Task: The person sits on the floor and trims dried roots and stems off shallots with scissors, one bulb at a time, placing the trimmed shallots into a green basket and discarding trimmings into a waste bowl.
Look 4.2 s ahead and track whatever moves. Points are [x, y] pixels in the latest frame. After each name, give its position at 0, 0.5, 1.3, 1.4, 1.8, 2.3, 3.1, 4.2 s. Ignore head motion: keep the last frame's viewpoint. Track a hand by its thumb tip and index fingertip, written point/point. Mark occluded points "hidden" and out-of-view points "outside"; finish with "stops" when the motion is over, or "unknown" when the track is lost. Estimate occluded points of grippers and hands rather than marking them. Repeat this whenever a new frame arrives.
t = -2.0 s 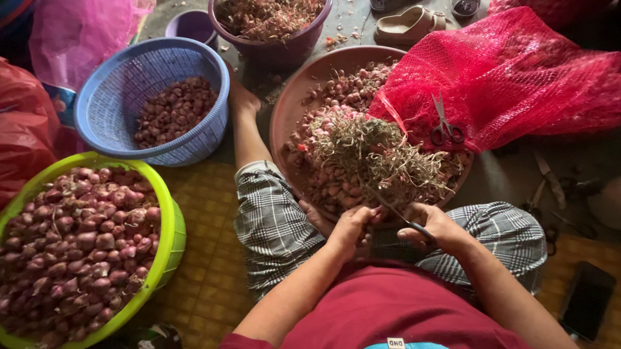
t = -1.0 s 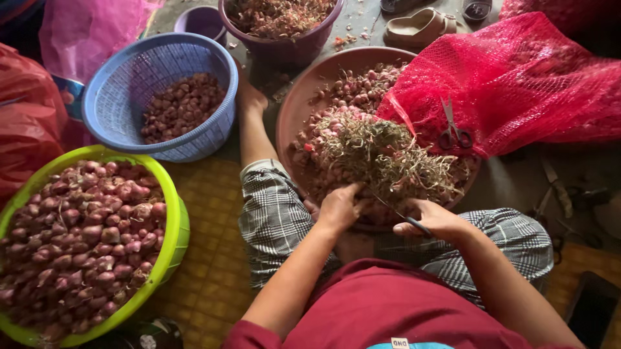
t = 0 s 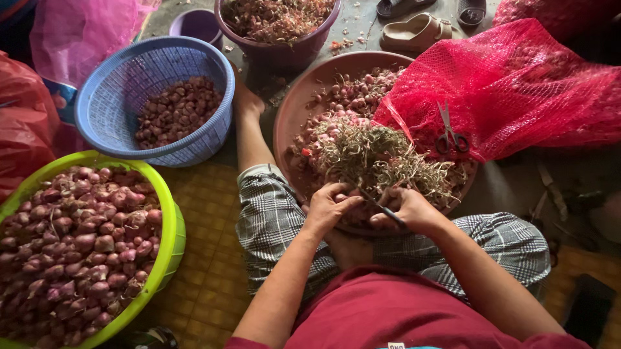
black-handled scissors: [382, 208] [386, 206] [392, 206] [396, 208] [392, 199] [412, 205] [420, 191] [406, 182]
handful of small shallots: [344, 201] [339, 199] [354, 196] [358, 199] [365, 205] [379, 206] [378, 196] [379, 185]
left hand: [360, 200]/[352, 189] [356, 197]/[352, 190] [349, 185]/[357, 183] [349, 187]/[359, 186] [379, 200]/[380, 204] [396, 203]/[397, 197] [393, 192]/[395, 188] [392, 180]/[397, 176]
right hand: [374, 221]/[381, 211] [377, 215]/[382, 205] [387, 221]/[388, 205] [392, 226]/[396, 203] [402, 220]/[410, 201] [425, 233]/[429, 209] [436, 223]/[442, 194] [414, 205]/[415, 177]

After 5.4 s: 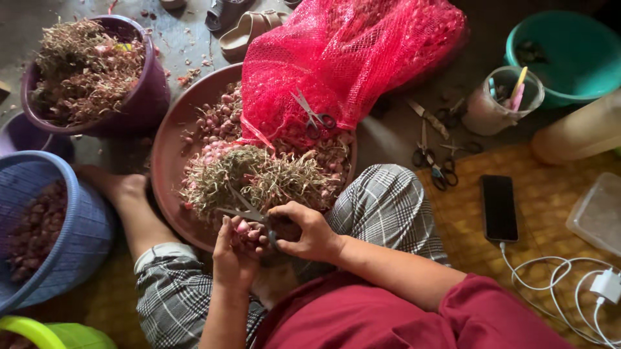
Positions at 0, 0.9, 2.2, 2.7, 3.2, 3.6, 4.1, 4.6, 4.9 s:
black-handled scissors: [258, 217] [288, 211] [303, 178] [274, 177] [273, 179] [265, 185] [257, 188] [294, 139] [311, 120]
black-handled scissors: [312, 116] [312, 116] [312, 116] [312, 116] [311, 122] [283, 168] [260, 183] [313, 138] [327, 109]
handful of small shallots: [248, 234] [239, 224] hidden hidden hidden hidden hidden hidden hidden
left hand: [222, 218]/[240, 220] [215, 212]/[235, 205] [261, 198]/[248, 173] [238, 188]/[242, 177] [234, 190]/[238, 178] [223, 202]/[232, 202] [220, 210]/[232, 214] [244, 202]/[241, 184] [179, 211]/[178, 204]
right hand: [279, 241]/[272, 212] [283, 225]/[276, 198] [273, 201]/[269, 182] [273, 152]/[275, 146] [287, 137]/[290, 116] [265, 194]/[249, 171] [242, 216]/[230, 188] [282, 164]/[281, 132] [291, 137]/[300, 113]

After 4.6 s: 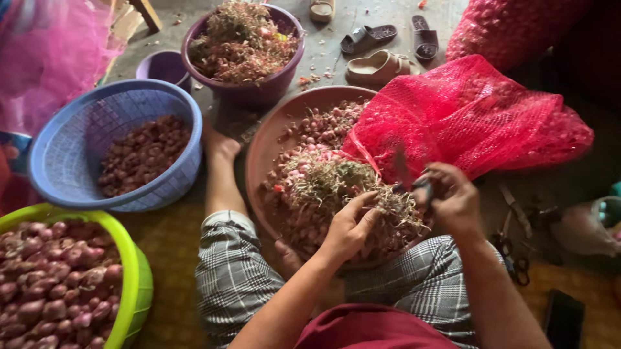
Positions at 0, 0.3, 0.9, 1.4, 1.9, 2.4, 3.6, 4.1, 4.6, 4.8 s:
black-handled scissors: [401, 174] [426, 166] stops
black-handled scissors: [427, 182] [452, 163] [382, 226] [352, 240] [342, 238] [349, 230] [360, 237] [357, 242] [348, 239] [360, 235]
left hand: [375, 213]/[375, 196] [317, 195]/[319, 188] [296, 209]/[294, 211] [310, 214]/[304, 212] [311, 220]/[307, 221] [292, 222]/[294, 217] [319, 227]/[310, 215] [312, 221]/[308, 221] [315, 224]/[313, 224] [305, 222]/[304, 222]
right hand: [415, 195]/[427, 167] [436, 176]/[450, 159] [378, 246]/[375, 226] [349, 256]/[350, 249] [334, 251]/[337, 247] [339, 247]/[340, 237] [349, 257]/[350, 242] [350, 259]/[353, 253] [338, 251]/[344, 245] [349, 251]/[352, 242]

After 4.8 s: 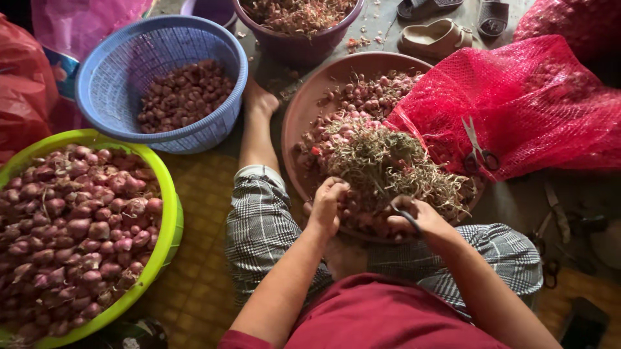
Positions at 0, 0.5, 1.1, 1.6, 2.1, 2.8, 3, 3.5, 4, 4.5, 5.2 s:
black-handled scissors: [396, 209] [405, 222] [393, 210] [401, 226] [386, 217] [395, 218] [395, 220] [400, 220] [394, 223] [381, 221] [410, 211]
left hand: [345, 187]/[344, 186] [359, 190]/[353, 185] [350, 183]/[342, 191] [356, 194]/[351, 193] [360, 193]/[359, 195] [349, 168]/[354, 181] [350, 171]/[348, 186] [344, 182]/[350, 184] [349, 168]/[352, 184] [350, 192]/[355, 197] [375, 194]/[366, 181]
right hand: [390, 222]/[391, 214] [402, 235]/[401, 227] [386, 225]/[389, 216] [401, 240]/[400, 232] [382, 230]/[386, 223] [390, 229]/[390, 221] [392, 233]/[390, 224] [400, 235]/[398, 226] [396, 239]/[395, 227] [374, 231]/[377, 227] [406, 223]/[404, 217]

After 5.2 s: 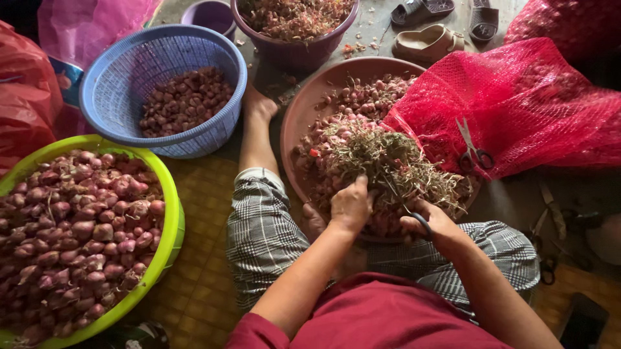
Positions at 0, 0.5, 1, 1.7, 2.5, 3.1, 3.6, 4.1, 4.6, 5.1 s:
black-handled scissors: [407, 208] [408, 219] [406, 222] [412, 217] [413, 146] [448, 138] [444, 135] [445, 135] [470, 129] [483, 159]
bunch of shallots with dried stems: [386, 164] [386, 164] [386, 164] [386, 164] [380, 166] [391, 153] [388, 154] [382, 153] [386, 151] [395, 159]
left hand: [372, 193]/[364, 180] [373, 192]/[368, 189] [367, 190]/[363, 187] [340, 181]/[344, 181] [374, 172]/[367, 139] [405, 214]/[410, 192] [396, 207]/[396, 189] [402, 204]/[406, 185] [407, 218]/[412, 200] [412, 227]/[410, 218]
right hand: [402, 219]/[401, 215] [405, 231]/[403, 221] [407, 234]/[406, 228] [407, 231]/[403, 209] [396, 157]/[417, 136] [416, 165]/[430, 124] [417, 156]/[428, 130] [426, 140]/[429, 124] [444, 137]/[459, 113] [466, 161]/[487, 145]

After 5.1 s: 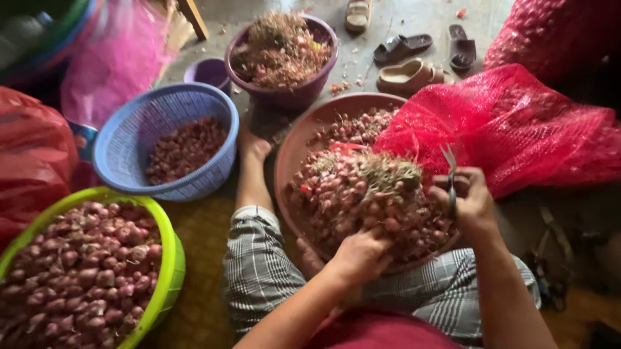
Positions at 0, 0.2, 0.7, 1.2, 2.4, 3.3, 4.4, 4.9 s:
black-handled scissors: [451, 189] [450, 196] [425, 212] [393, 231] [400, 246] [417, 228] [391, 244] [408, 203]
left hand: [389, 259]/[387, 250] [393, 245]/[383, 244] [385, 179]/[385, 171] [361, 182]/[359, 180] [364, 217]/[357, 206] [386, 198]/[375, 187] [351, 207]/[352, 204] [381, 218]/[379, 216]
right hand: [435, 192]/[454, 175] [434, 202]/[446, 186] [412, 217]/[421, 201] [389, 241]/[393, 239] [397, 259]/[401, 248] [411, 240]/[413, 232] [382, 258]/[389, 242] [397, 215]/[417, 195]

